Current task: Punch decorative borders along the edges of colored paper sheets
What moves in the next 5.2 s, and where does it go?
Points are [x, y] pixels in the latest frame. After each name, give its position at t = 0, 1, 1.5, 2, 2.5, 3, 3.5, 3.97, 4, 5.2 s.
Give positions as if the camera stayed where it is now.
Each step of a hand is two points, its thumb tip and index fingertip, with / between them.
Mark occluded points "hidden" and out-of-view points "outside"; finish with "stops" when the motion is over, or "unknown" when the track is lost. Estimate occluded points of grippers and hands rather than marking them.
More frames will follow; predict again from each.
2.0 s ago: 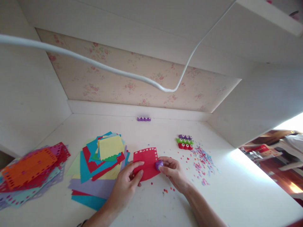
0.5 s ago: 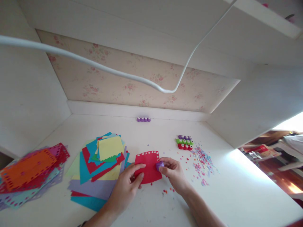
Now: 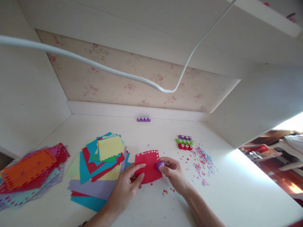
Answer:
small purple craft punch: [160, 166] [160, 166] [160, 165] [160, 165] [160, 165] [160, 163] [168, 154] [175, 144] [175, 144] hidden
right hand: [160, 168]/[159, 161] [159, 168]/[159, 161] [159, 169]/[158, 161] [159, 168]/[159, 159] [158, 168]/[159, 159] [160, 167]/[159, 156] [172, 153]/[168, 149] [176, 145]/[173, 142] [177, 143]/[174, 140] [158, 128]/[155, 123]

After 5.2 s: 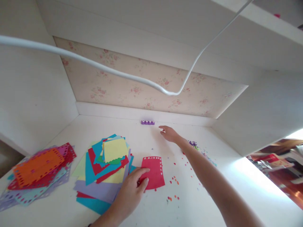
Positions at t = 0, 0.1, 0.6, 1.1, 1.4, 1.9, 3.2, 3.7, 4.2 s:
small purple craft punch: [153, 123] [153, 123] [155, 128] [165, 164] [167, 173] stops
right hand: [162, 131]/[159, 127] [157, 129]/[154, 123] [155, 129]/[154, 128] [168, 165]/[165, 160] [169, 176]/[166, 170] stops

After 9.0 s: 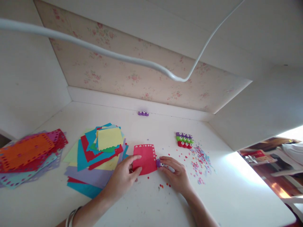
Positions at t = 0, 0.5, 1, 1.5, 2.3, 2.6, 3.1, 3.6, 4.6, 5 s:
red paper sheet with punched border: [145, 159] [147, 162] [148, 167] stops
small purple craft punch: [160, 163] [157, 166] [157, 168] [157, 168] [155, 169] [155, 169] [154, 170] [156, 170] [160, 170] [161, 170]
left hand: [142, 166]/[141, 158] [142, 171]/[145, 161] [147, 179]/[148, 168] [144, 182]/[144, 172] [144, 182]/[144, 174] [144, 182]/[144, 175] [144, 184]/[144, 176] [144, 184]/[144, 176] [144, 183]/[145, 174] [142, 179]/[144, 170]
right hand: [161, 168]/[159, 163] [160, 169]/[158, 165] [168, 160]/[164, 163] [162, 137]/[163, 152] [152, 144]/[153, 151] [153, 144]/[153, 150] [153, 146]/[153, 152] [152, 148]/[152, 154] [157, 144]/[157, 151] [161, 165]/[161, 165]

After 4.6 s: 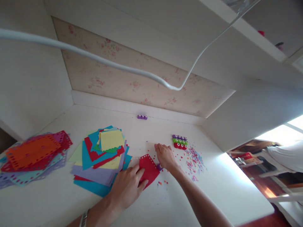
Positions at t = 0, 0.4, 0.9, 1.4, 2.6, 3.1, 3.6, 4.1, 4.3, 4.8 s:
red paper sheet with punched border: [149, 169] [149, 169] [149, 169] [149, 169] [141, 154] stops
small purple craft punch: [160, 167] [161, 166] [181, 135] stops
small purple craft punch: [145, 117] [145, 117] [145, 117] [145, 117] [153, 135] [155, 159] stops
left hand: [145, 179]/[146, 171] [143, 176]/[145, 168] [142, 175]/[145, 168] [142, 174]/[145, 167] [138, 161]/[140, 155] [139, 161]/[139, 151] [138, 161]/[139, 152] stops
right hand: [156, 145]/[156, 151] [160, 163]/[159, 164] [182, 135]/[182, 135] [185, 133]/[184, 132] [152, 135]/[152, 133] [155, 161]/[156, 156] [155, 162]/[156, 157] stops

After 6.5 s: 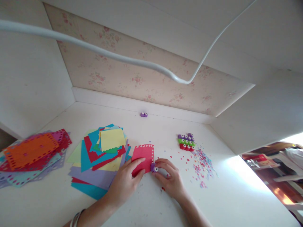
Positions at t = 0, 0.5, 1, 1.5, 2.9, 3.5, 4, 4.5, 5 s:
red paper sheet with punched border: [143, 158] [143, 164] [147, 169] stops
small purple craft punch: [154, 168] [153, 170] [151, 172] [152, 174] hidden hidden [163, 175] [165, 175] [160, 174]
left hand: [142, 169]/[144, 159] [148, 179]/[147, 161] [142, 177]/[143, 164] [143, 178]/[145, 167] [144, 179]/[146, 168] [144, 180]/[147, 168] [145, 180]/[147, 168] [148, 185]/[149, 171] [146, 184]/[149, 172]
right hand: [155, 172]/[154, 168] [158, 168]/[155, 162] [150, 153]/[147, 153] [152, 154]/[149, 154] [150, 158]/[144, 155] [152, 157]/[149, 152] [163, 154]/[160, 150] [166, 175]/[162, 170] [163, 176]/[159, 171]

